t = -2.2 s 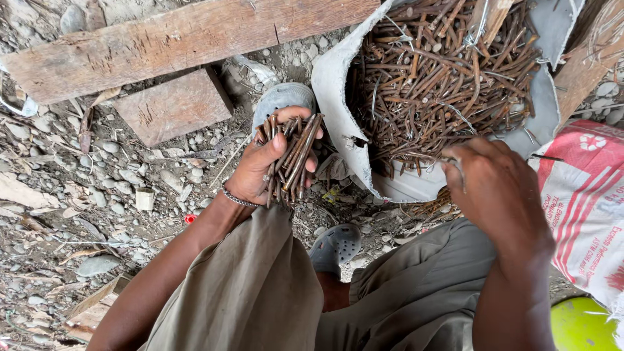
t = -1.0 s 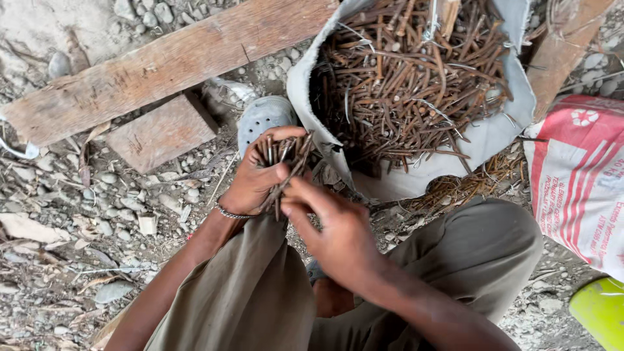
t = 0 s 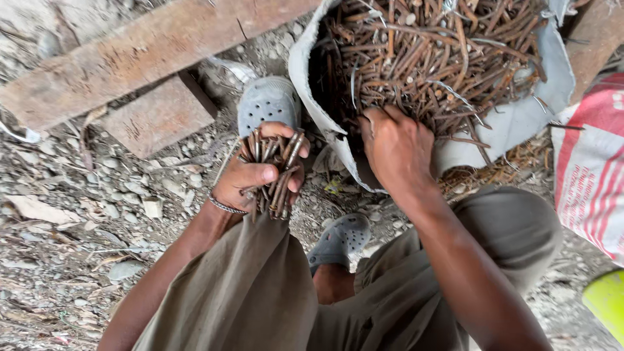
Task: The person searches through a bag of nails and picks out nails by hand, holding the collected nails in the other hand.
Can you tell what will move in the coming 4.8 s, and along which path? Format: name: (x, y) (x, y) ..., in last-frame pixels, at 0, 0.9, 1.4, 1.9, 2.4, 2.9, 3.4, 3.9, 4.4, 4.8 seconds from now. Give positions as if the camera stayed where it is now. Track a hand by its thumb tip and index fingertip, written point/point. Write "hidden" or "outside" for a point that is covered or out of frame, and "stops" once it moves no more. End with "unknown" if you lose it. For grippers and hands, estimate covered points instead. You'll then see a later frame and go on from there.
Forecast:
bent rusty nail: hidden hidden hidden (388, 145) (481, 11) hidden hidden hidden hidden hidden
straight rusty nail: hidden hidden hidden hidden hidden hidden hidden (399, 153) (337, 185) (294, 171)
left hand: (272, 174)/(289, 134) (270, 175)/(288, 135) (262, 169)/(284, 131) (272, 166)/(291, 127) (269, 163)/(287, 124) (268, 164)/(288, 128) (264, 164)/(284, 125) (270, 164)/(289, 125) (272, 159)/(287, 122) (277, 168)/(290, 130)
right hand: (365, 121)/(370, 120) (389, 132)/(403, 132) (370, 120)/(374, 120) (398, 169)/(409, 173) (402, 138)/(431, 105) (379, 136)/(362, 103) (404, 130)/(385, 101) (405, 143)/(404, 130) (337, 192)/(344, 127) (312, 205)/(315, 153)

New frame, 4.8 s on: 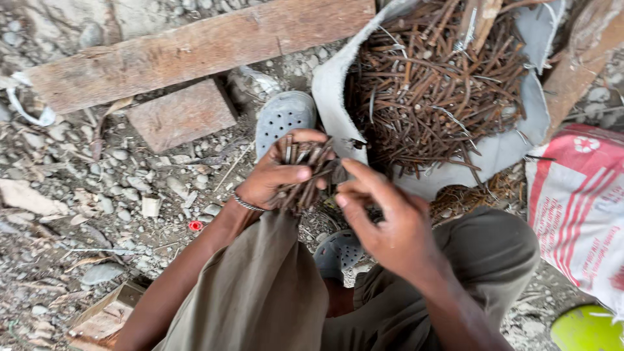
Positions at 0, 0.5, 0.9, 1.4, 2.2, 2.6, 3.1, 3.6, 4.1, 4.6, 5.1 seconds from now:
bundle of rusty nails: (305, 174) (299, 166) (297, 160) (300, 164) (318, 180) (302, 173) (295, 169) (291, 157) (288, 162) (279, 168) (274, 169)
left hand: (309, 169)/(323, 140) (291, 163)/(308, 135) (286, 152)/(301, 131) (298, 152)/(314, 125) (320, 173)/(337, 146) (300, 165)/(317, 142) (290, 157)/(305, 135) (276, 145)/(292, 124) (272, 151)/(288, 126) (263, 159)/(280, 132) (258, 160)/(273, 133)
right hand: (342, 203)/(353, 157) (413, 167)/(412, 163) (389, 162)/(375, 146) (384, 161)/(373, 145) (421, 175)/(414, 165) (414, 195)/(408, 169) (379, 172)/(365, 173) (415, 161)/(416, 168) (370, 171)/(355, 164) (360, 161)/(350, 164) (364, 164)/(360, 171)

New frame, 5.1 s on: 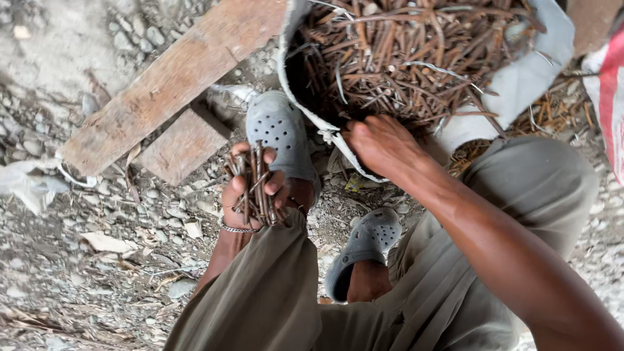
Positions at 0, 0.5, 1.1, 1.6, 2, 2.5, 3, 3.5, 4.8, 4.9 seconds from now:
bundle of rusty nails: (253, 183) (255, 188) (261, 179) (262, 181) (260, 180) (258, 183) (263, 186) (258, 184) (260, 171) (260, 172)
long rusty nail: hidden hidden (402, 130) (465, 68) (466, 63) (466, 63) hidden hidden hidden hidden
bent rusty nail: hidden hidden hidden hidden hidden hidden (414, 139) (467, 56) hidden hidden
left hand: (233, 183)/(241, 149) (238, 183)/(247, 150) (247, 173)/(259, 142) (247, 173)/(259, 143) (246, 175)/(257, 142) (243, 176)/(254, 145) (247, 177)/(261, 146) (246, 176)/(259, 144) (238, 166)/(250, 140) (239, 164)/(251, 140)
right hand: (361, 135)/(362, 141) (379, 148)/(365, 137) (435, 147)/(425, 142) (480, 96)/(480, 86) (386, 136)/(380, 116) (366, 158)/(371, 161) (423, 132)/(409, 123) (479, 108)/(488, 76) (452, 157)/(450, 158) (416, 154)/(414, 147)

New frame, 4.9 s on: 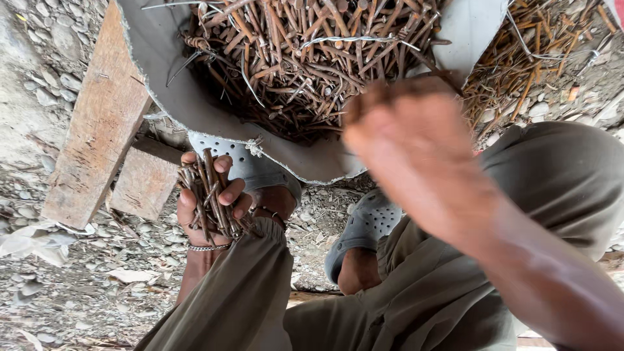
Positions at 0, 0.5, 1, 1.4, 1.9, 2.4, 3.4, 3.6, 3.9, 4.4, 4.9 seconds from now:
bundle of rusty nails: (211, 195) (210, 199) (206, 203) (204, 208) (215, 209) (211, 214) (220, 210) (202, 212) (203, 204) (227, 215) (233, 220)
long orange rusty nail: hidden hidden hidden hidden hidden hidden (295, 73) (298, 69) (233, 196) (240, 236) (248, 236)
left hand: (182, 195)/(191, 163) (180, 196)/(189, 160) (181, 200)/(189, 164) (174, 204)/(184, 169) (187, 203)/(194, 173) (185, 209)/(191, 167) (198, 202)/(206, 159) (179, 211)/(186, 160) (180, 222)/(200, 148) (216, 227)/(218, 174) (224, 229)/(237, 175)
right hand: (377, 134)/(374, 125) (306, 138)/(312, 149) (323, 135)/(321, 138) (323, 130)/(319, 134) (309, 122)/(317, 118) (320, 157)/(302, 161) (301, 107)/(318, 98) (295, 92)/(317, 94) (243, 225)/(252, 218) (336, 93)/(335, 73) (325, 72)/(328, 55)

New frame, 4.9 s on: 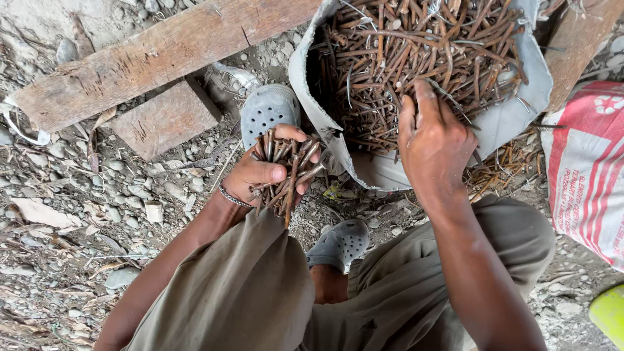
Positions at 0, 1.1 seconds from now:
right hand: (409, 100)/(418, 90) (471, 117)/(482, 96)

